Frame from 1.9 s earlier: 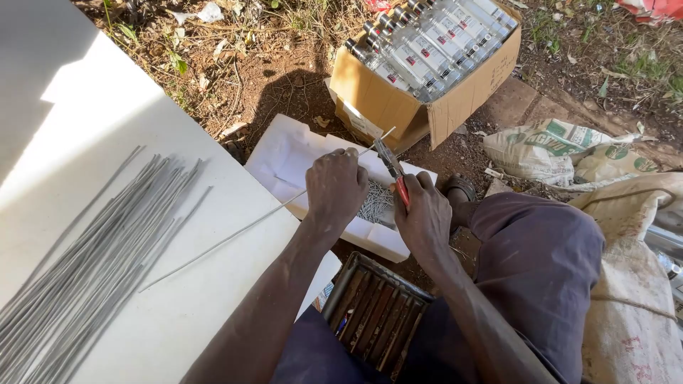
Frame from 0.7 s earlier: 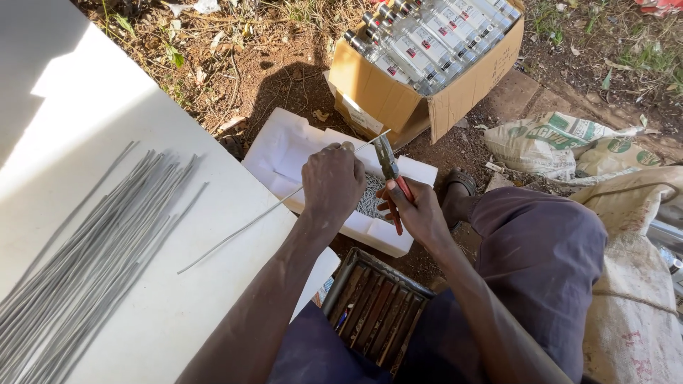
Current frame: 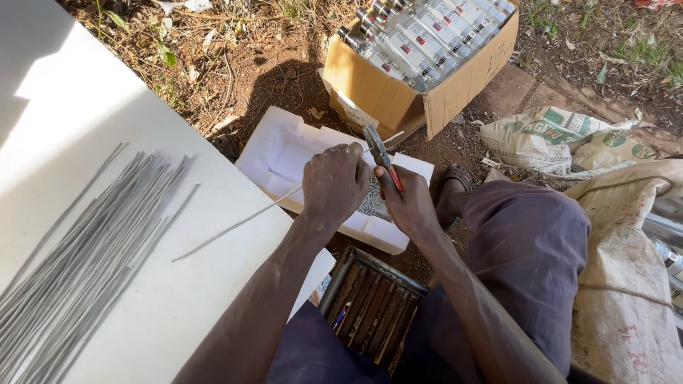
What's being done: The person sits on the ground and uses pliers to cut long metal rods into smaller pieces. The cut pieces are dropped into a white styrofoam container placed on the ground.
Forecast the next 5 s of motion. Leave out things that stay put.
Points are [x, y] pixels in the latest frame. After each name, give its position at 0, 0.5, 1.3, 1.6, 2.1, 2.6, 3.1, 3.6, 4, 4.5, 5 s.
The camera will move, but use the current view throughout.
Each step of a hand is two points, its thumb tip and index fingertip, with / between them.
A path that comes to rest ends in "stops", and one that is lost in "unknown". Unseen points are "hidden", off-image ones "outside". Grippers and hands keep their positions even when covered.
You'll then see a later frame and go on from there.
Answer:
red-handled pliers: [387, 167] [391, 167] [390, 167] [380, 182] [389, 182] [385, 175] [393, 167] [384, 168] stops
thin gray metal rod: [288, 195] [284, 193] [281, 198] [271, 205] [272, 202] [282, 197] [292, 187] [298, 188] stops
left hand: [353, 160]/[358, 160] [349, 159]/[351, 160] [344, 163]/[347, 156] [345, 162]/[347, 157] [344, 157]/[346, 164] [347, 160]/[349, 164] [347, 158]/[349, 164] [357, 160]/[358, 170] [358, 160]/[357, 174] stops
right hand: [379, 168]/[381, 194] [379, 171]/[378, 191] [382, 179]/[395, 191] [382, 174]/[385, 198] [388, 176]/[384, 198] [375, 183]/[381, 200] [385, 176]/[392, 198] [378, 175]/[377, 189] [374, 177]/[377, 192] [375, 181]/[381, 188] [373, 177]/[376, 184]

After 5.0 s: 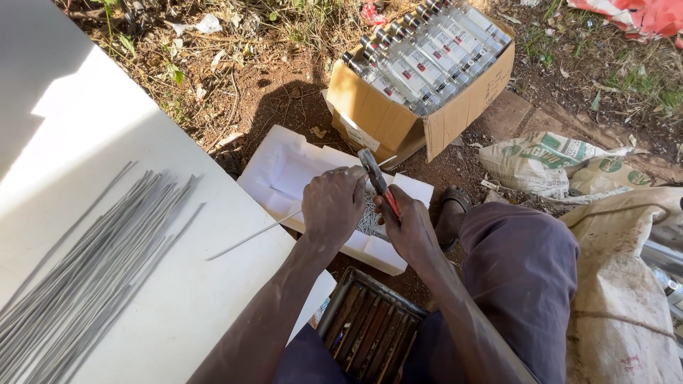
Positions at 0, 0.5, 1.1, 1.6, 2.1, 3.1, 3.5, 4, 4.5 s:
left hand: [361, 181]/[359, 196] [362, 179]/[360, 195] [355, 179]/[352, 199] [353, 177]/[355, 183] [344, 186]/[346, 183] [349, 183]/[355, 180] [353, 182]/[358, 183] [360, 182]/[363, 188] [353, 182]/[357, 188]
right hand: [375, 199]/[379, 206] [373, 197]/[382, 211] [368, 195]/[373, 221] [379, 198]/[382, 220] [385, 206]/[393, 201] [375, 196]/[375, 213] [374, 199]/[375, 209] [370, 195]/[370, 221] [364, 195]/[359, 213]

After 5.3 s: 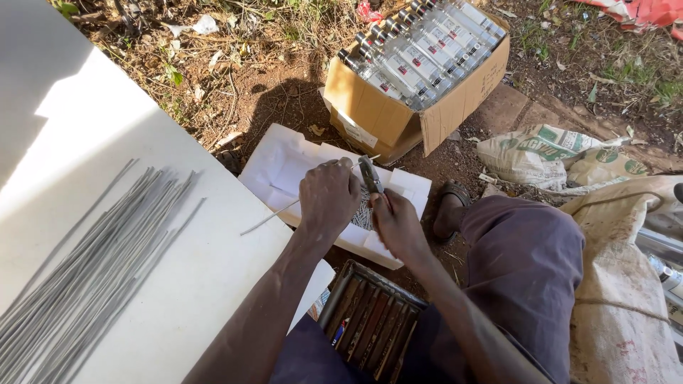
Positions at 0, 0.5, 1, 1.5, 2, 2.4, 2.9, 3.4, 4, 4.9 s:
red-handled pliers: [375, 188] [388, 197] [403, 184] [392, 185] [379, 188] [374, 182] [373, 183] [371, 183] [371, 182] [386, 187]
thin gray metal rod: [298, 201] [295, 205] [294, 205] [292, 203] [294, 203] [298, 204] [297, 207] [296, 206] [296, 204] [353, 166]
right hand: [376, 194]/[369, 212] [382, 191]/[371, 198] [396, 204]/[383, 178] [390, 197]/[394, 213] [374, 196]/[373, 211] [369, 191]/[367, 205] [367, 192]/[370, 206] [365, 189]/[365, 198] [368, 190]/[365, 205] [379, 195]/[390, 200]

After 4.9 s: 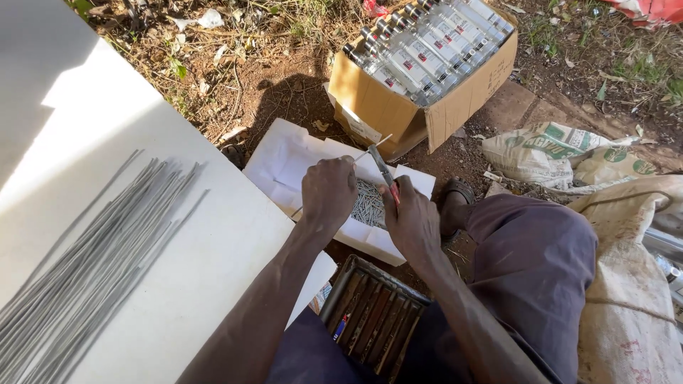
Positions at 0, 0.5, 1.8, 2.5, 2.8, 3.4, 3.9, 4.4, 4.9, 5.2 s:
red-handled pliers: [390, 181] [385, 195] [383, 181] [388, 180] [390, 184] [386, 188] [392, 185] [387, 185] [383, 186] [384, 180]
thin gray metal rod: [357, 159] [355, 148] [366, 169] [368, 160] [365, 158] [348, 154] [356, 155] [369, 162] [366, 172] [369, 168]
left hand: [348, 168]/[352, 171] [341, 165]/[354, 162] [363, 172]/[360, 192] [359, 167]/[363, 181] [357, 165]/[360, 178] [344, 160]/[353, 169] [349, 168]/[367, 168] [362, 173]/[371, 175] [367, 179]/[372, 182] [365, 173]/[373, 177]
right hand: [382, 189]/[393, 195] [385, 192]/[364, 205] [378, 187]/[382, 204] [380, 186]/[383, 200] [383, 190]/[389, 206] [381, 194]/[378, 204] [389, 185]/[377, 191] [384, 195]/[392, 198] [381, 199]/[388, 194] [378, 188]/[384, 192]

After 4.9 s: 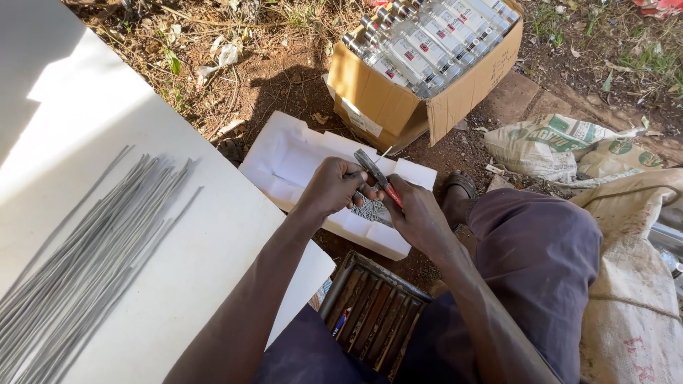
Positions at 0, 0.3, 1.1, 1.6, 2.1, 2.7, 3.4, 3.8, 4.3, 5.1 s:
red-handled pliers: [383, 182] [384, 176] [397, 178] [385, 179] [391, 185] [419, 177] [409, 177] [381, 183] [404, 176] [376, 182]
thin gray metal rod: [366, 169] [369, 164] [371, 153] [365, 156] [337, 146] [345, 154] hidden hidden hidden hidden
thin gray metal rod: [104, 315] [104, 315] [104, 315] [104, 315] [104, 315] [104, 315] [104, 315] [69, 366] [152, 319] [186, 263]
left hand: [367, 175]/[372, 179] [365, 170]/[373, 173] [362, 161]/[370, 177] [352, 164]/[359, 179] [341, 148]/[356, 160] [349, 155]/[356, 154] [264, 167]/[271, 156] [184, 224]/[184, 221] [319, 192]/[331, 185] [346, 171]/[351, 172]
right hand: [381, 196]/[388, 191] [378, 185]/[384, 188] [386, 184]/[393, 204] [389, 196]/[394, 191] [390, 182]/[375, 197] [418, 167]/[394, 173] [404, 170]/[384, 174] [377, 183]/[360, 183] [400, 173]/[379, 174] [369, 191]/[366, 184]

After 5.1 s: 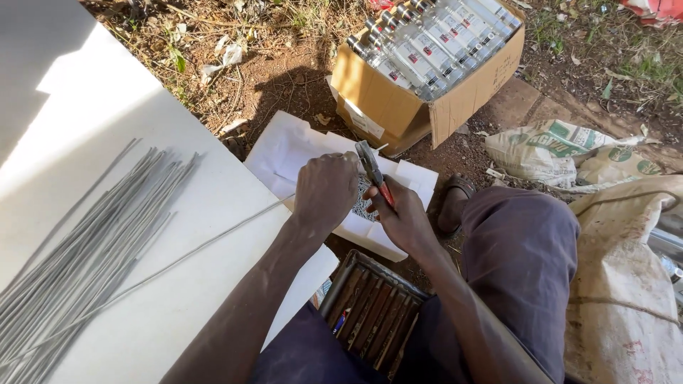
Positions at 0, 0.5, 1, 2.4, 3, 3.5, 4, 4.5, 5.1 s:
red-handled pliers: [378, 179] [379, 175] [376, 177] [390, 187] [374, 195] [388, 187] [389, 187] [376, 178] [373, 177]
right hand: [371, 188]/[368, 181] [372, 184]/[371, 169] [364, 179]/[361, 204] [386, 200]/[385, 202] [378, 196]/[361, 222] [390, 184]/[370, 209] [383, 192]/[375, 196] [373, 189]/[369, 178] [364, 182]/[362, 210]

